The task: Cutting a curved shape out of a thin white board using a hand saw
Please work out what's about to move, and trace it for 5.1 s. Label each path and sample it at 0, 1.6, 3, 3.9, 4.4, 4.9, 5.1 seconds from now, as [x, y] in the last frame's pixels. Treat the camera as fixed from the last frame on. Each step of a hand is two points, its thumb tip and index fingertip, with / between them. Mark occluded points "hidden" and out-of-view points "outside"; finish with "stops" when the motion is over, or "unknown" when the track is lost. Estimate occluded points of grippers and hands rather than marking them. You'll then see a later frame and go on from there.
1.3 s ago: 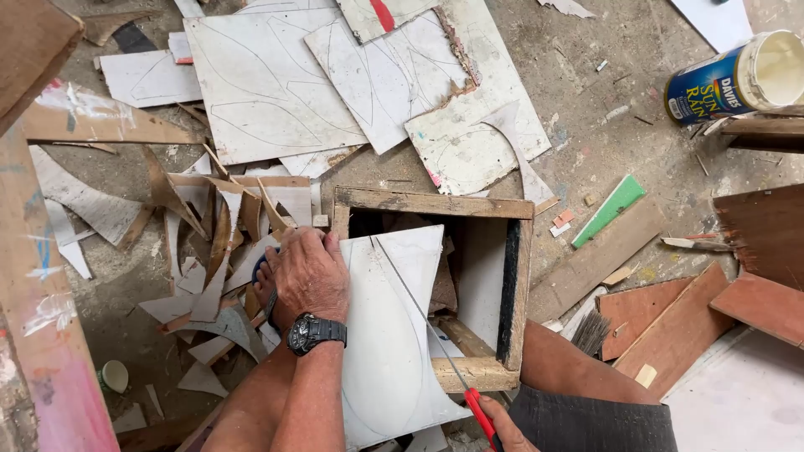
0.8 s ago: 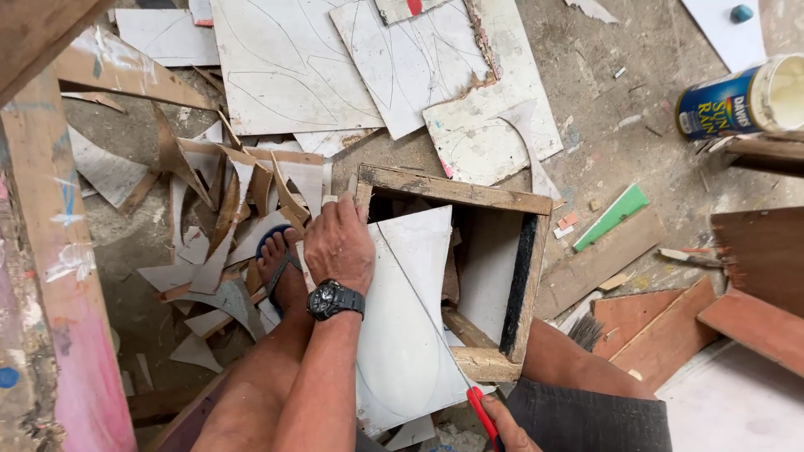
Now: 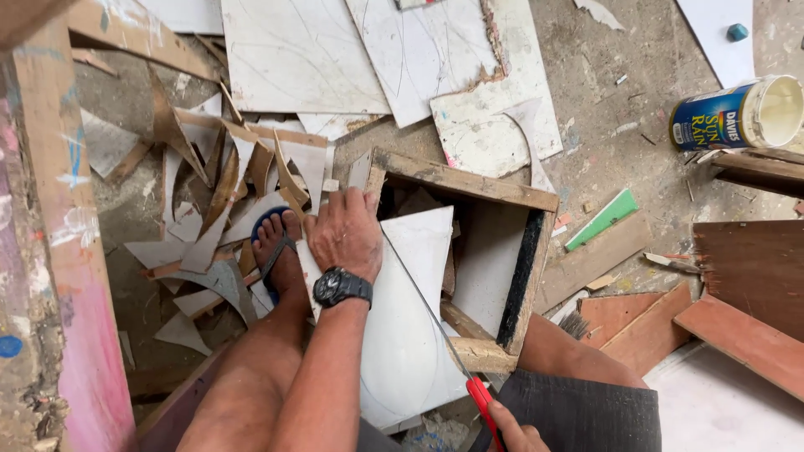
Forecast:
hand saw with red and black handle: [474, 383] hidden [473, 372] [419, 324] [409, 309] [405, 310] [400, 317]
thin white board with curved edge: [394, 314] [390, 313] [392, 336] [383, 332] [379, 336] stops
left hand: [371, 195]/[360, 203] [370, 190]/[362, 205] [367, 211]/[357, 219] [367, 215]/[355, 226] [362, 219]/[354, 229] [365, 221]/[354, 232] [359, 231]/[351, 243]

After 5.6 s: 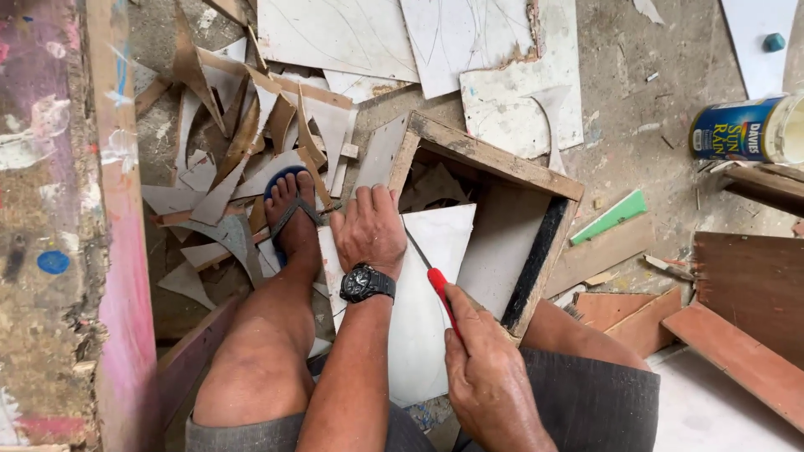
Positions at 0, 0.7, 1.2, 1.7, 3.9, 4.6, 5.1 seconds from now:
hand saw with red and black handle: [435, 276] [444, 299] [424, 272] [466, 346] hidden [485, 362] [441, 296]
left hand: [329, 194]/[323, 181] [384, 185]/[379, 201] [384, 187]/[378, 200] [383, 188]/[379, 204] [386, 184]/[378, 198] stops
right hand: [448, 333]/[444, 278] [458, 366]/[453, 299] [439, 332]/[431, 272] [496, 402]/[476, 344] unknown

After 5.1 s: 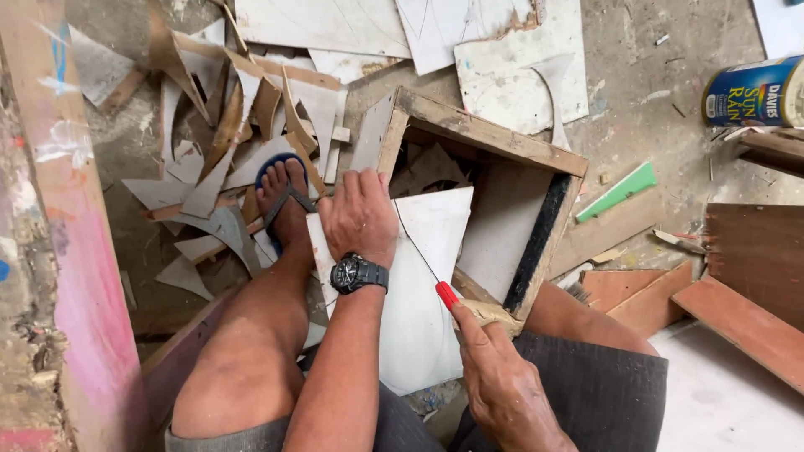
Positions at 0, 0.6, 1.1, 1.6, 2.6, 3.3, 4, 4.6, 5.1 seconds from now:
hand saw with red and black handle: [443, 290] [423, 303] [420, 316] [471, 396] [459, 374] [456, 372] [480, 421] [469, 385] [445, 354]
thin white board with curved edge: [394, 291] [384, 306] [380, 316] [378, 316] [376, 325] [379, 316] [375, 319] [378, 310] [379, 317]
left hand: [379, 175]/[373, 189] [375, 201]/[359, 182] [376, 214]/[358, 194] stops
right hand: [465, 358]/[460, 302] [436, 370]/[438, 312] [436, 377]/[430, 320] outside/[479, 405] [477, 448]/[472, 386] [480, 442]/[468, 381] outside/[487, 418] outside/[485, 413] [462, 419]/[458, 361]

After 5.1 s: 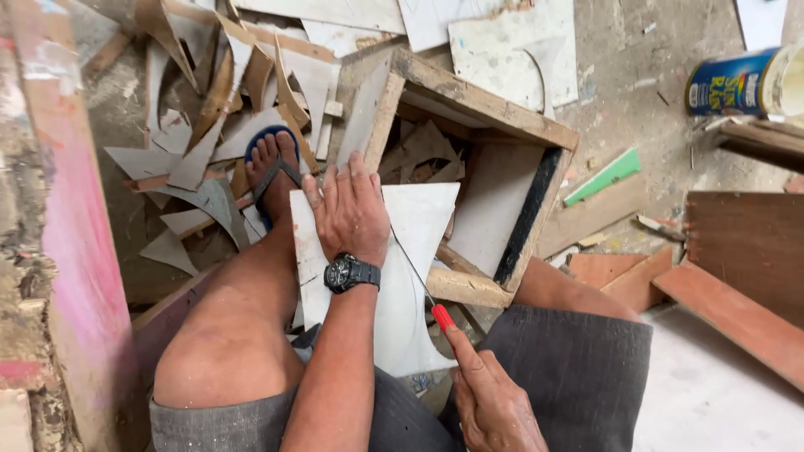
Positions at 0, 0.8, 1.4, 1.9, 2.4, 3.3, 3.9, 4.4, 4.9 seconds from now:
hand saw with red and black handle: [440, 313] [453, 341] [442, 317] [440, 319] [441, 295] [474, 342] [477, 340] [433, 294] [490, 358]
thin white board with curved edge: [374, 276] [376, 282] [371, 271] [372, 275] [375, 266] [364, 258] stops
left hand: [369, 172]/[354, 155] [369, 173]/[354, 156] [369, 171]/[353, 154] [368, 170]/[353, 152] [362, 169]/[343, 143] [367, 184]/[362, 155] stops
right hand: [456, 375]/[453, 319] [472, 396]/[461, 339] [467, 385]/[457, 333] [460, 378]/[452, 321] [460, 357]/[453, 306] [521, 396]/[490, 358] [519, 405]/[494, 357] [460, 355]/[447, 303] [532, 409]/[507, 369]

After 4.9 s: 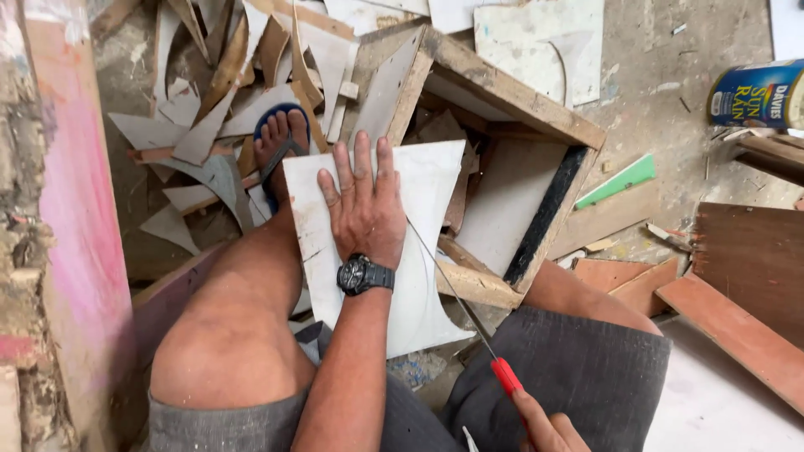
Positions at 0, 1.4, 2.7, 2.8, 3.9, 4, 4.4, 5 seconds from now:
hand saw with red and black handle: [499, 365] [446, 286] [503, 369] [495, 359] [446, 287] [443, 285] [499, 370] [457, 289]
left hand: [388, 171]/[384, 142] [374, 180]/[382, 143] [400, 171]/[386, 140] stops
right hand: [539, 422]/[517, 379] [460, 349]/[467, 292] [528, 442]/[525, 386] [519, 428]/[514, 374] [457, 345]/[463, 294] [458, 346]/[461, 292] [529, 451]/[520, 392] [479, 349]/[483, 295]

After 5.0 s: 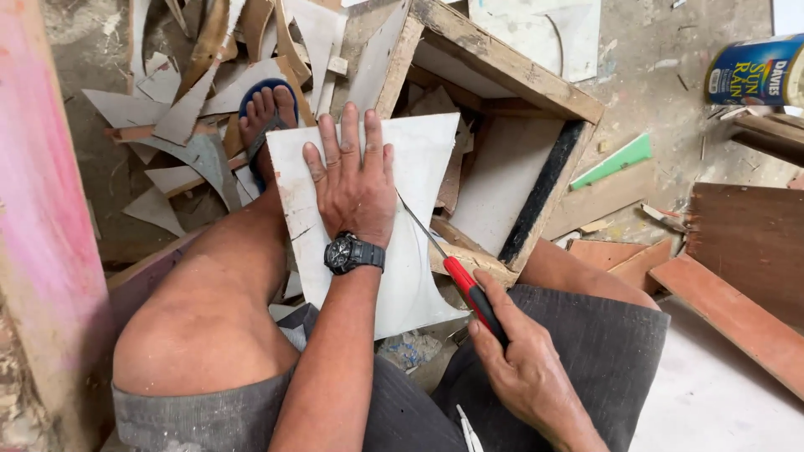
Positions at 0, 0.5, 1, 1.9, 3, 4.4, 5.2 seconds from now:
hand saw with red and black handle: [452, 265] [462, 266] [459, 272] [492, 351] [454, 280] [492, 361] [493, 364]
left hand: [386, 144]/[371, 112] [320, 143]/[296, 107] [401, 175]/[391, 140] [408, 167]/[398, 134] stops
right hand: [476, 324]/[479, 271] [491, 320]/[480, 269] [480, 329]/[479, 274] [520, 426]/[513, 374] [469, 339]/[467, 286] [527, 434]/[511, 384] [529, 435]/[516, 386]

